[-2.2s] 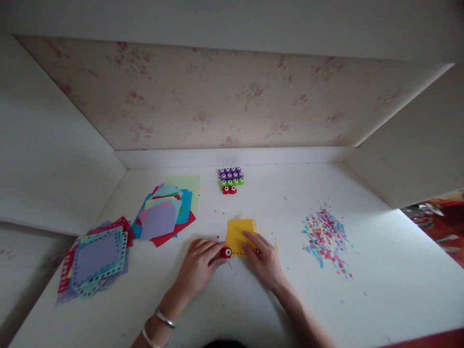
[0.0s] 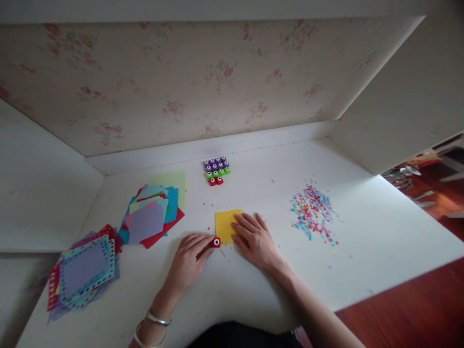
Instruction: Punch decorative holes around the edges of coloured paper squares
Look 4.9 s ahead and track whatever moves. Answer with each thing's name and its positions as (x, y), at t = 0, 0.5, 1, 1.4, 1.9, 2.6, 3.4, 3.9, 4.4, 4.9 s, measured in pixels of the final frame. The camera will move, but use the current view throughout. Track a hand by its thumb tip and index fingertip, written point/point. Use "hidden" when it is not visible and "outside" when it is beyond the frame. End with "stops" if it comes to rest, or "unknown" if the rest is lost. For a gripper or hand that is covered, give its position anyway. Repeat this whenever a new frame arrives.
red craft punch: (215, 243) (216, 243) (215, 242) (215, 242) (215, 242) (215, 243) (217, 244) (207, 246) (201, 249) (235, 237)
left hand: (213, 248)/(216, 237) (213, 249)/(217, 238) (213, 248)/(216, 238) (214, 248)/(216, 238) (214, 248)/(216, 238) (213, 245)/(212, 233) (217, 239)/(215, 244) (208, 240)/(211, 242) (203, 254)/(203, 242) (219, 256)/(218, 239)

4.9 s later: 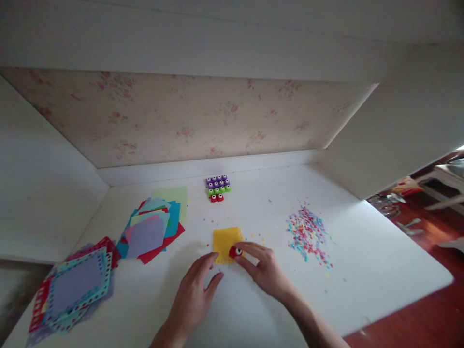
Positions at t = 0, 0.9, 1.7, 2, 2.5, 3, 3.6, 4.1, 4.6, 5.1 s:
yellow paper square: (228, 246) (228, 246) (237, 237) (238, 238) (242, 233) (241, 234) (233, 237) stops
red craft punch: (236, 252) (271, 207) stops
red craft punch: (220, 197) (220, 197) (220, 197) (220, 197) (218, 213) (215, 232) (215, 240) (218, 242) stops
left hand: (219, 272)/(219, 254) (214, 271)/(220, 257) (211, 245)/(216, 238) (214, 206)/(220, 198) (218, 207)/(224, 210) (215, 233)/(220, 230) (213, 242)/(217, 236) (216, 246)/(219, 237) stops
right hand: (239, 253)/(234, 246) (248, 242)/(248, 231) (249, 236)/(250, 225) (250, 237)/(246, 236) (251, 235)/(250, 232) (251, 237)/(249, 234) (245, 240)/(242, 236) stops

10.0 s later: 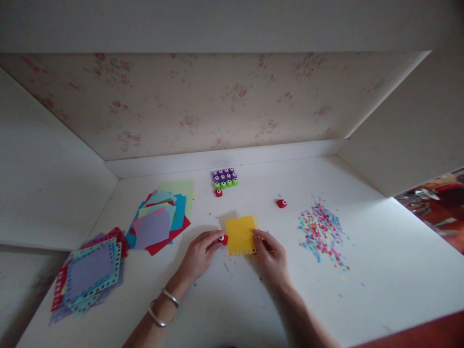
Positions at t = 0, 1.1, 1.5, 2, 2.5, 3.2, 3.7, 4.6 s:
red craft punch: (223, 240) (225, 242) (225, 244) (225, 245) (225, 246) (226, 246) (226, 245) (209, 247)
left hand: (219, 242)/(225, 234) (222, 246)/(227, 238) (223, 247)/(227, 240) (224, 248)/(228, 241) (225, 243)/(226, 238) (228, 240)/(226, 247) (227, 241)/(223, 244) (209, 252)/(211, 242)
right hand: (255, 237)/(251, 233) (238, 247)/(234, 236) stops

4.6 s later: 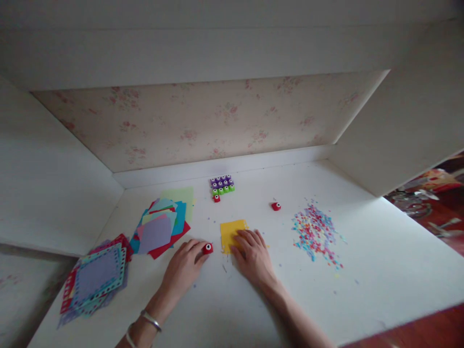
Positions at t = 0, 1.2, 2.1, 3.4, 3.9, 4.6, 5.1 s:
red craft punch: (207, 248) (279, 205) stops
red craft punch: (217, 198) (217, 198) (217, 198) (219, 245) (220, 246) stops
left hand: (207, 254)/(209, 244) (225, 269)/(230, 256) (216, 214)/(219, 207) (219, 249)/(219, 241) (219, 249)/(220, 241) (219, 250)/(222, 241) (223, 252)/(225, 242)
right hand: (236, 247)/(233, 238) (284, 202)/(281, 201) (244, 240)/(247, 225) (242, 240)/(243, 230) (243, 242)/(243, 232) (243, 242)/(243, 233) (240, 245)/(238, 233)

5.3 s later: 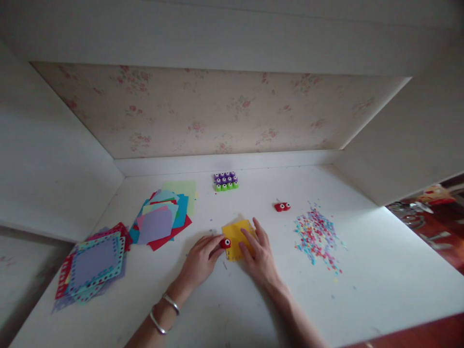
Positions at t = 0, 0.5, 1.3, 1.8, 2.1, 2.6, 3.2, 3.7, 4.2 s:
left hand: (223, 248)/(226, 237) (224, 251)/(228, 243) (224, 251)/(228, 243) (222, 251)/(227, 241) (221, 246)/(225, 239) (222, 246)/(228, 242) (222, 247)/(227, 242) (228, 243)/(231, 243) (227, 244)/(223, 246)

